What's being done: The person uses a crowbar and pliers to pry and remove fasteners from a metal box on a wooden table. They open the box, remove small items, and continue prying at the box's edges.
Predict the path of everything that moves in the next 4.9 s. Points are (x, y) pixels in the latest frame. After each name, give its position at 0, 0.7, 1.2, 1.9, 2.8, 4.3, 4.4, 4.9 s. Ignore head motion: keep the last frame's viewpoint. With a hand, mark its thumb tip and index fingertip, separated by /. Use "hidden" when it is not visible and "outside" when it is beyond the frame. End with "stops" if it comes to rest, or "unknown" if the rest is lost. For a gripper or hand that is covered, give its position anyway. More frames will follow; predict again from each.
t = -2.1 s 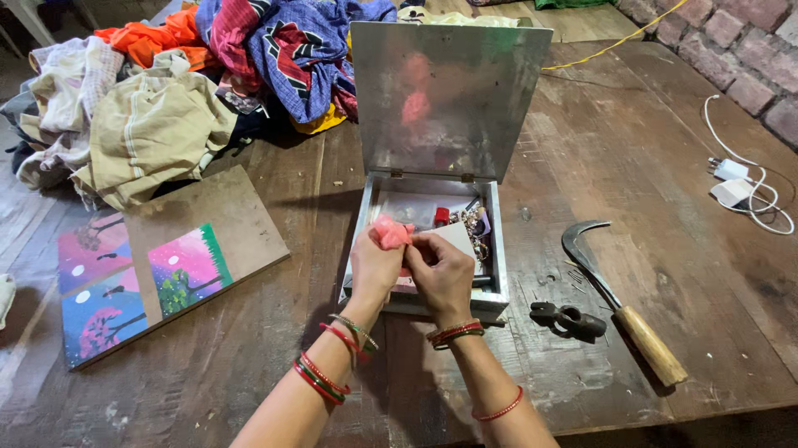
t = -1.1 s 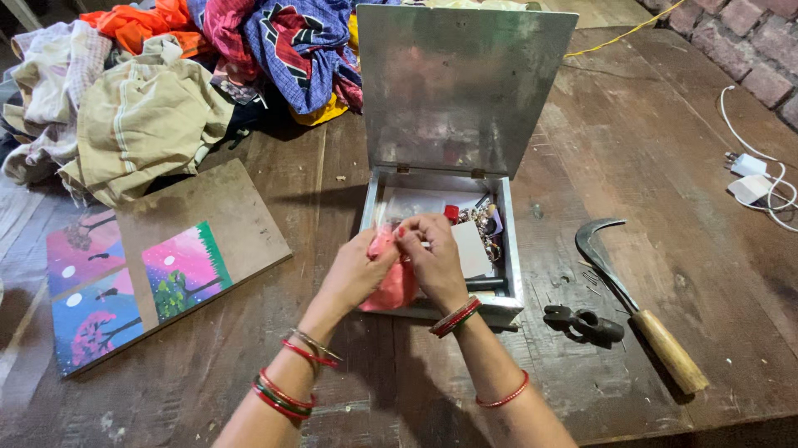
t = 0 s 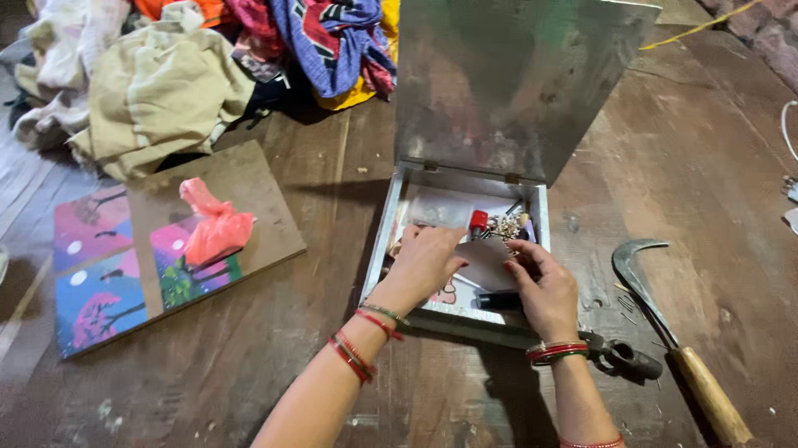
white card: (484, 263) (298, 232) (220, 220) (225, 211) stops
mauve cosmetics with white-capped tube: hidden (440, 240) (440, 240) (440, 240) (446, 241) (382, 189) (399, 191) (350, 160)
left hand: (463, 265)/(463, 234) (212, 212)/(212, 212) (204, 235)/(198, 232) (431, 250)/(446, 233) (441, 252)/(433, 235) (369, 201)/(373, 214) (386, 205)/(391, 208) (337, 166)/(344, 170)
right hand: (506, 263)/(512, 242) (538, 253)/(536, 243) (539, 256)/(537, 248) (504, 264)/(506, 249) (471, 275)/(490, 252) (458, 233)/(481, 219) (436, 223)/(456, 210) (328, 204)/(335, 195)

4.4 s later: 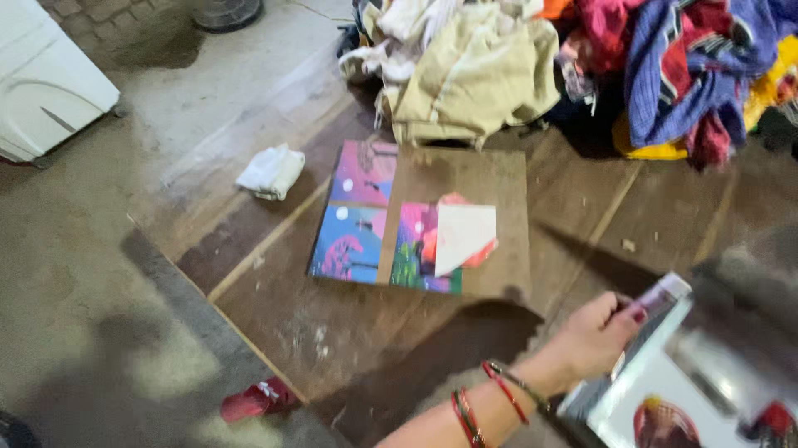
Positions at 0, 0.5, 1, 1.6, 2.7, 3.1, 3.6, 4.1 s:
mauve cosmetics with white-capped tube: (657, 299) (614, 230) (516, 186) (423, 144) (453, 181) hidden hidden hidden
maroon and red cosmetic tubes: hidden hidden hidden (490, 194) (483, 178) hidden hidden hidden
left hand: (640, 319)/(639, 320) (601, 238)/(603, 241) (513, 176)/(517, 179) (417, 167)/(416, 163) (349, 181)/(346, 161) (230, 115)/(227, 91) (214, 39)/(198, 5) outside
right hand: (672, 349)/(708, 347) (548, 246)/(557, 236) (497, 208)/(496, 200) (494, 213)/(488, 194) (388, 178)/(387, 155) (242, 107)/(252, 82) (262, 16)/(202, 1) outside

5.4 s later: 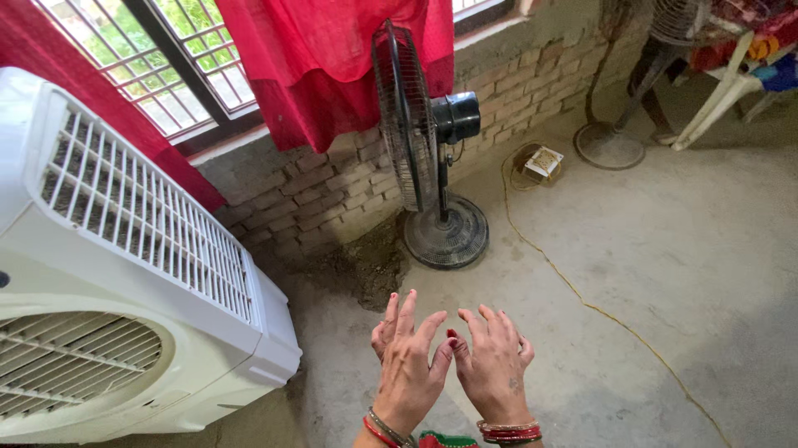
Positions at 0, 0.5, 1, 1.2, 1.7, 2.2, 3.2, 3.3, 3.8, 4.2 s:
left hand: (448, 346)/(441, 315) (470, 353)/(467, 318) outside/(576, 437) outside unknown
right hand: (453, 337)/(465, 311) (487, 361)/(507, 338) outside outside unknown

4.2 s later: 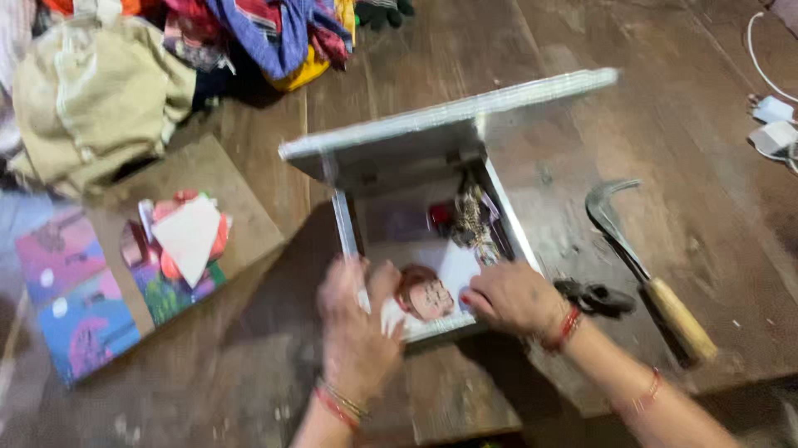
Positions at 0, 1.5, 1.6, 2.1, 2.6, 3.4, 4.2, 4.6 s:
black lipstick tubes: hidden (356, 254) (315, 272) (236, 284) (161, 294) stops
small clear plastic case: (397, 221) (397, 221) (397, 221) (407, 234) (401, 209) (290, 216) (244, 216) (244, 216)
left hand: (403, 314)/(388, 269) (349, 249)/(359, 241) (303, 250)/(302, 247) (179, 282)/(132, 258) (239, 254)/(238, 222) (233, 306)/(281, 266) stops
right hand: (468, 296)/(476, 292) (357, 263)/(339, 240) (351, 254)/(333, 223) (413, 256)/(412, 206) (398, 253)/(399, 198) (288, 248)/(299, 205) outside outside

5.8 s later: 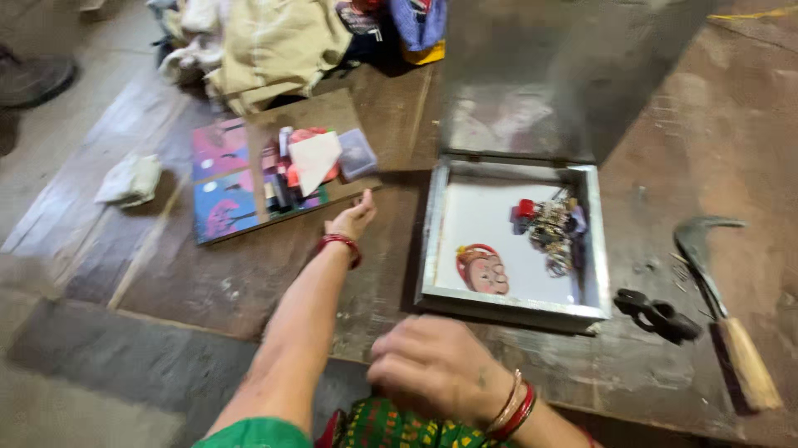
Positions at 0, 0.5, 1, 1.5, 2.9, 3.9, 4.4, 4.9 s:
pink cartoon ornament with red band: (483, 270) (483, 270) (497, 278) (479, 232) (333, 158) (247, 193) stops
left hand: (322, 216)/(356, 203) (491, 273)/(489, 242) (493, 291)/(481, 253) (472, 231)/(465, 225) (334, 153)/(327, 163) (463, 218)/(463, 193) (499, 245)/(512, 216) (519, 215)/(524, 185)
right hand: (392, 389)/(389, 374) (573, 278)/(585, 257) (564, 280)/(578, 264) (558, 262)/(566, 254) (515, 251)/(510, 241) (567, 237)/(602, 209) (542, 243)/(587, 211) (539, 237)/(586, 196)

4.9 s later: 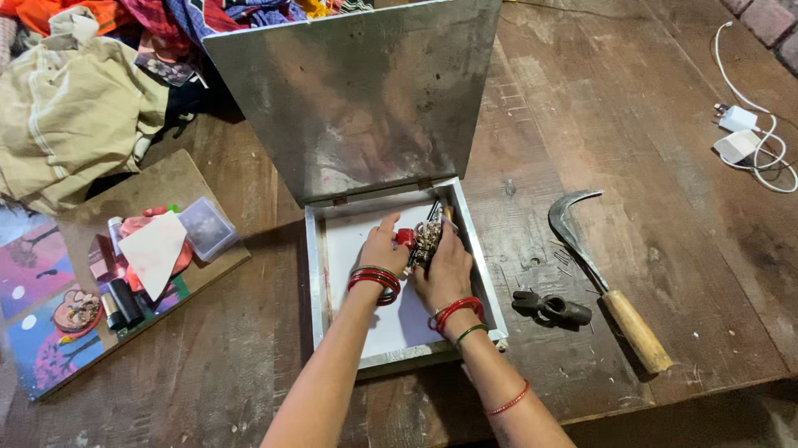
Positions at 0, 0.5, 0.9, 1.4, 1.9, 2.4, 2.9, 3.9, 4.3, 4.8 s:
silver metal box with hinged lid: (397, 264) (397, 264) (397, 264) (397, 264) (397, 264) (397, 264) (397, 264) (383, 277) (392, 265) (396, 254)
bunch of jewelry and cosmetics: (424, 240) (417, 240) (407, 246) (370, 259) (303, 260) (83, 282) (59, 291) (79, 292) stops
small silver ring trinket: hidden hidden hidden (437, 307) (432, 298) (291, 278) hidden hidden hidden hidden
left hand: (399, 248)/(396, 215) (405, 255)/(408, 226) (415, 251)/(398, 227) (374, 247)/(362, 234) (296, 243)/(294, 230) (83, 266)/(80, 263) (83, 291)/(56, 285) (158, 301)/(143, 281) (295, 312)/(290, 289) (327, 293)/(312, 290)
right hand: (419, 269)/(448, 220) (420, 262)/(431, 218) (408, 271)/(424, 226) (386, 298)/(392, 256) (433, 303)/(429, 279) (287, 288)/(295, 268) (91, 302)/(78, 279) (398, 197)/(397, 187) (429, 383)/(435, 352) (472, 254)/(463, 257)

